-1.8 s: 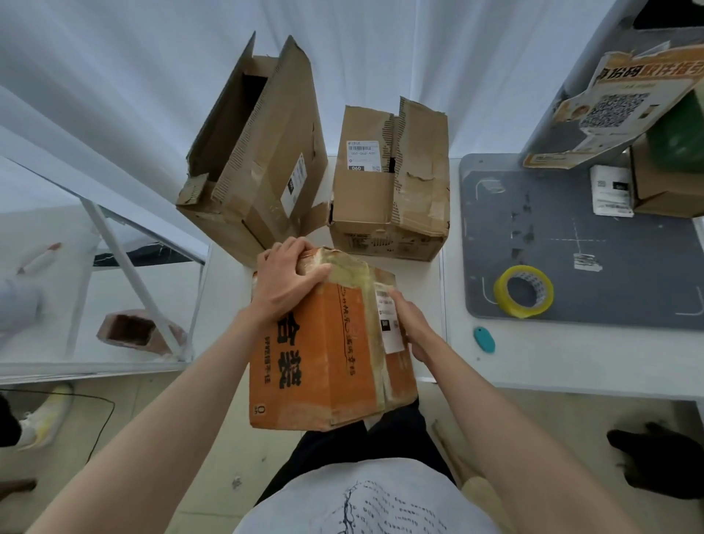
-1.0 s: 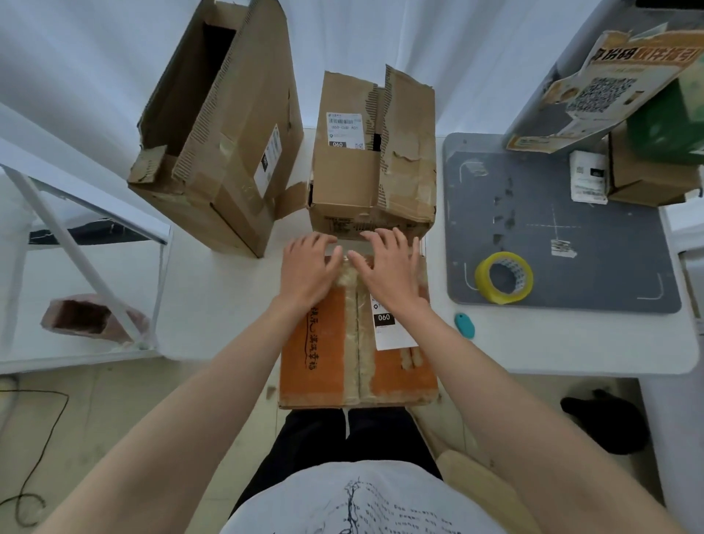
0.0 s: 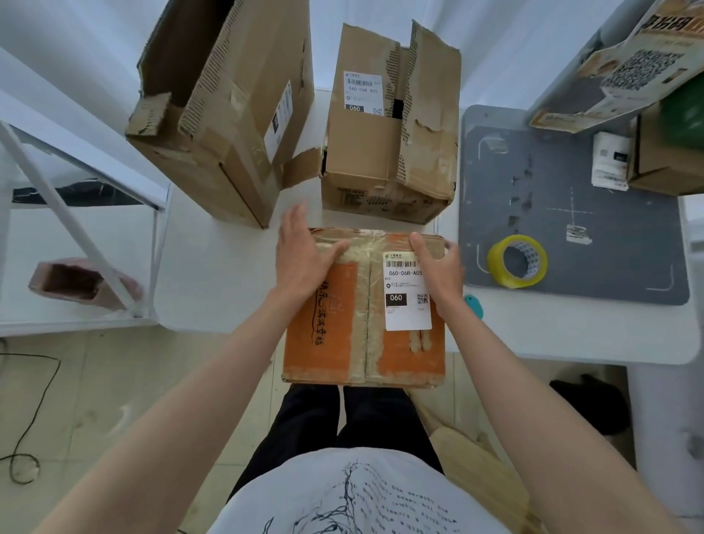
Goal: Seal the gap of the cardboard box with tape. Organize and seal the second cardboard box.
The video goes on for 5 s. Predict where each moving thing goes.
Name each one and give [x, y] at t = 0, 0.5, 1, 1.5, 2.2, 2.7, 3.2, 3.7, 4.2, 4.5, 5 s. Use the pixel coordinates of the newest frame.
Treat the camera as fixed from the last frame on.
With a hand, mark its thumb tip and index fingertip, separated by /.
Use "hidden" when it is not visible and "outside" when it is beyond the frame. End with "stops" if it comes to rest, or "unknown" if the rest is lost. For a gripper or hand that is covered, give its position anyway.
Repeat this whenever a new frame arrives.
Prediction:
orange taped cardboard box: [365, 308] [362, 301] [362, 302] [362, 301] [375, 309] [509, 235] [620, 115] [564, 159] [557, 166] stops
left hand: [350, 239]/[303, 204] [332, 234]/[305, 234] [332, 235]/[304, 235] [329, 233]/[304, 231] [347, 278]/[326, 266] [502, 204]/[441, 176] [631, 76]/[553, 51] [558, 143]/[516, 123] [395, 138]/[386, 141] [356, 167]/[326, 198] [349, 184]/[323, 188]
right hand: [410, 233]/[435, 241] [376, 262]/[422, 222] [341, 380]/[361, 316] [341, 381]/[338, 333] [429, 306]/[439, 301] [626, 233]/[601, 241] outside [636, 139]/[661, 148] [465, 124]/[473, 104] [425, 164]/[454, 141] [439, 191]/[461, 167]

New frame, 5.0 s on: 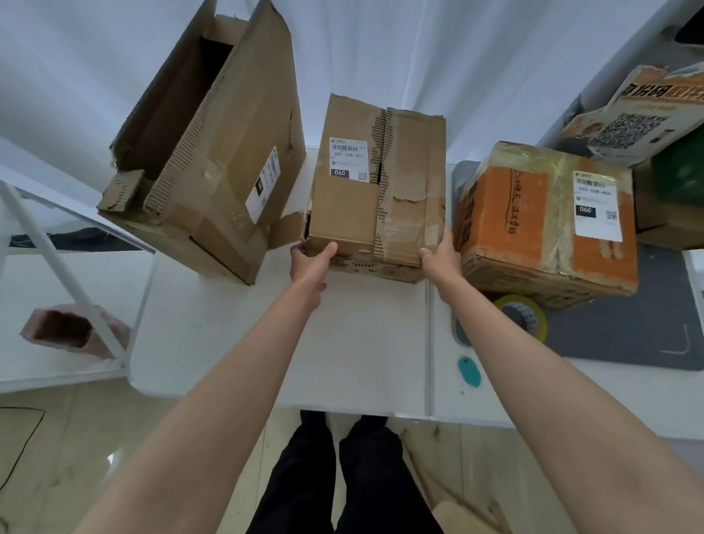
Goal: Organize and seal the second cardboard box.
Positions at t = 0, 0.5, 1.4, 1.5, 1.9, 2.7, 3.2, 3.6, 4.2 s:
small brown cardboard box with label: [376, 189] [371, 238] [376, 286] [375, 283] [373, 285] [353, 324] [341, 287] stops
left hand: [333, 243]/[309, 245] [334, 320]/[296, 305] [342, 232]/[334, 209] [343, 229]/[328, 193] [333, 237]/[313, 193] [310, 376]/[262, 314] [305, 354]/[271, 307] [368, 359]/[346, 281] [369, 360]/[356, 283]
right hand: [427, 249]/[449, 225] [422, 306]/[438, 282] [414, 337]/[407, 350] [411, 339]/[402, 353] [419, 347]/[417, 361] [436, 341]/[439, 341] [437, 284]/[437, 287] [438, 346]/[436, 356] [415, 357]/[442, 327]

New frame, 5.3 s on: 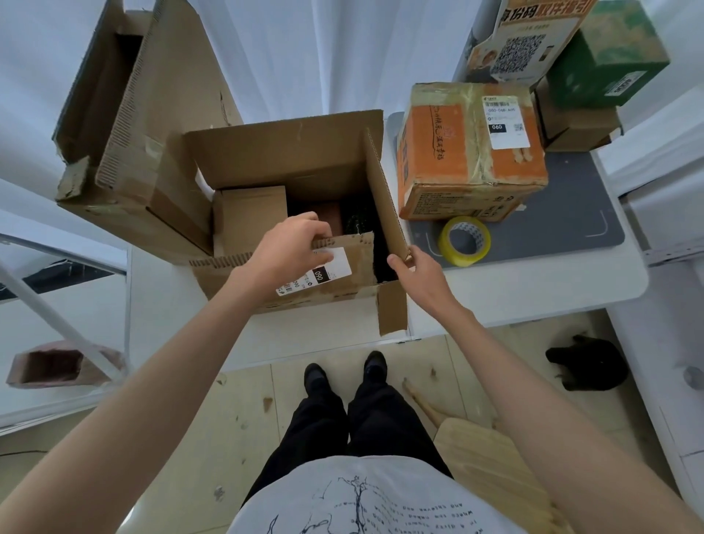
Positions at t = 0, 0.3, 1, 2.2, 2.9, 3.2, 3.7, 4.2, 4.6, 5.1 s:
small brown cardboard box with label: [297, 220] [295, 222] [298, 223] [300, 240] [300, 241] [301, 240] [305, 244] stops
yellow tape roll: [464, 240] [464, 240] [464, 240] [464, 240] [464, 239] [438, 243] [419, 214] [402, 208] [394, 215] [388, 215]
left hand: [334, 251]/[329, 245] [334, 269]/[325, 267] [345, 304]/[353, 285] [372, 226]/[366, 226] [374, 220]/[362, 212] [386, 217]/[377, 195] [361, 213]/[379, 205] [369, 212]/[385, 204] [371, 190]/[390, 189] [375, 176]/[364, 170]
right hand: [389, 254]/[397, 255] [382, 270]/[402, 274] [401, 282]/[394, 277] [413, 246]/[407, 239] [460, 255]/[457, 248] [448, 256]/[446, 248] [446, 210]/[435, 212] [437, 194]/[433, 175] [401, 225]/[407, 187] [384, 247]/[402, 223]

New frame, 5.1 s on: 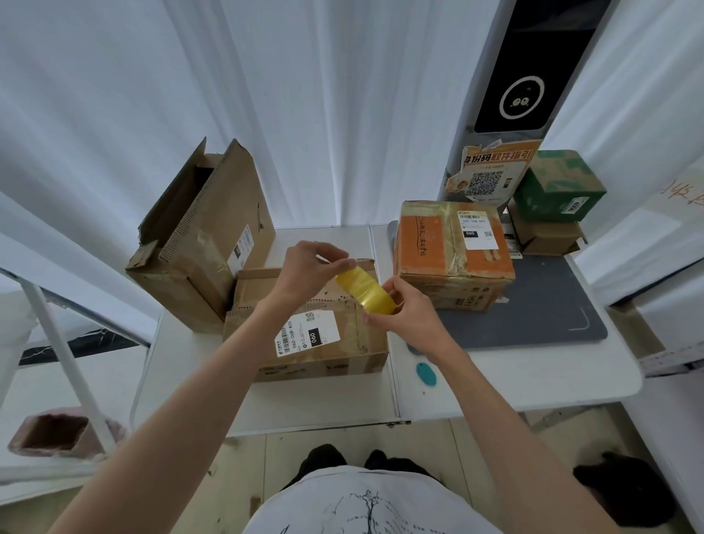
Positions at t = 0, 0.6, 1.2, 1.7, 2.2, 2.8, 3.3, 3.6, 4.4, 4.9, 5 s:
yellow tape roll: [366, 291] [377, 294] [388, 329] [381, 336] [363, 336] [348, 340] [350, 332] [348, 331] [345, 336] stops
small teal cutter: [426, 374] [426, 374] [426, 374] [426, 374] [426, 374] [426, 374] [421, 368] [419, 370] [379, 307] [369, 309] [369, 310]
left hand: [355, 261]/[349, 257] [354, 270]/[352, 270] [357, 259]/[359, 260] [349, 248]/[354, 250] [362, 322]/[360, 258] [349, 332]/[346, 267] [346, 327]/[346, 264] [344, 327]/[344, 265] [345, 327]/[347, 260] [350, 333]/[347, 260] [350, 336]/[348, 261]
right hand: [360, 315]/[376, 297] [363, 312]/[382, 301] [370, 298]/[375, 318] [371, 314]/[360, 329] [363, 322]/[350, 319] [363, 318]/[350, 326] [424, 370]/[420, 356] [426, 381]/[421, 367] [380, 307]/[370, 298] [369, 311]/[360, 299] [370, 310]/[360, 299]

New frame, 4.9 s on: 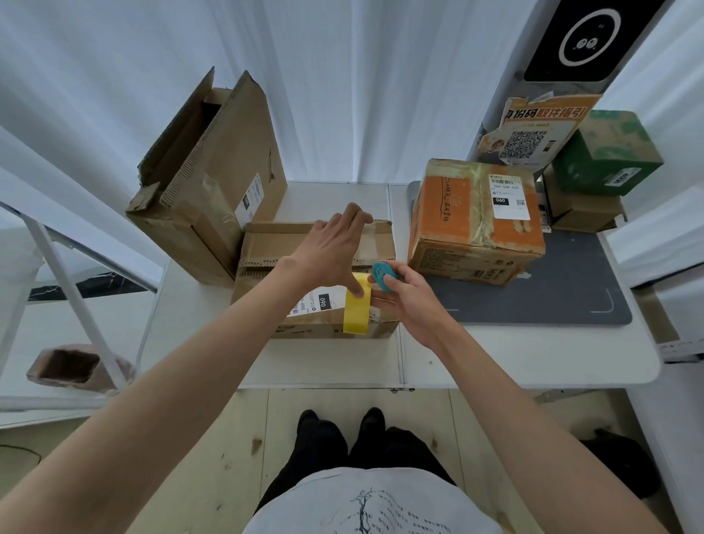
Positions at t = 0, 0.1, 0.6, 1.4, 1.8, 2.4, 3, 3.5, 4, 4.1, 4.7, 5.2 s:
yellow tape roll: [356, 303] [357, 303] [358, 304] [358, 303] [358, 303] [359, 303] [374, 304] [367, 301] [362, 301] [362, 301] [356, 302] [357, 305]
small teal cutter: [384, 275] [385, 275] [389, 271] [375, 270] [375, 268] [385, 272] [418, 283] [442, 289] [442, 328] [436, 326] stops
left hand: [362, 299]/[365, 220] [362, 302]/[366, 221] [363, 303]/[367, 218] [363, 303]/[371, 220] [363, 303]/[372, 222] [364, 302]/[371, 223] [387, 306]/[393, 230] [373, 304]/[380, 223] [365, 308]/[370, 227] [364, 308]/[368, 226] [360, 300]/[374, 224] [367, 227]/[367, 226]
right hand: [384, 277]/[376, 264] [385, 276]/[376, 263] [385, 274]/[381, 266] [370, 276]/[372, 264] [370, 274]/[371, 264] [377, 278]/[378, 268] [402, 290]/[407, 283] [428, 299]/[428, 290] [437, 339]/[446, 330] [437, 321]/[444, 309] [357, 268]/[354, 264] [355, 271]/[347, 268]

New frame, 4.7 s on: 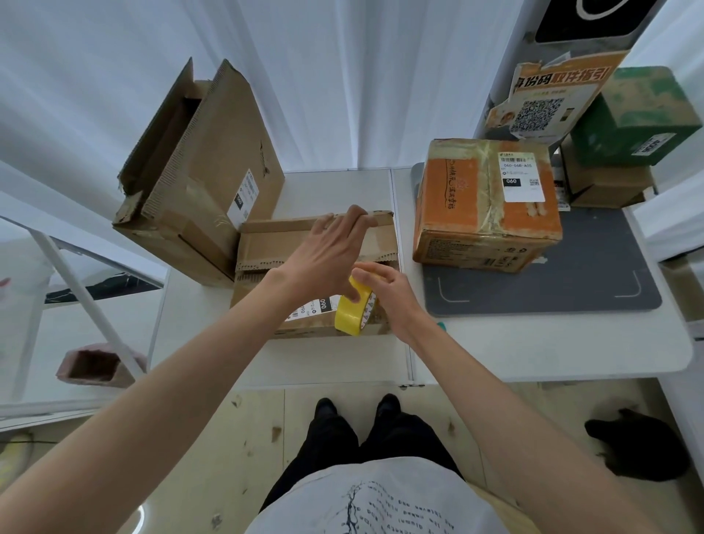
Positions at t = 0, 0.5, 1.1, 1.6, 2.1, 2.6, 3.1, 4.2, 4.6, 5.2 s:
yellow tape roll: [354, 306] [356, 309] [354, 310] [355, 311] [355, 310] [357, 310] [358, 298] [400, 263] stops
left hand: [358, 304]/[369, 222] [362, 225]/[362, 225] [341, 221]/[343, 220] [347, 248]/[335, 230] [353, 278]/[344, 264] [356, 279]/[353, 282] [349, 267]/[346, 271] [386, 221]/[377, 226] [400, 224]/[391, 228] [400, 233]/[386, 226]
right hand: [354, 270]/[351, 266] [352, 273]/[344, 269] [351, 273]/[342, 271] [348, 280]/[341, 270] [346, 281]/[342, 267] [343, 284]/[363, 233] [347, 326]/[348, 307] [390, 288]/[410, 264] [395, 283]/[411, 240] [396, 287]/[411, 258]

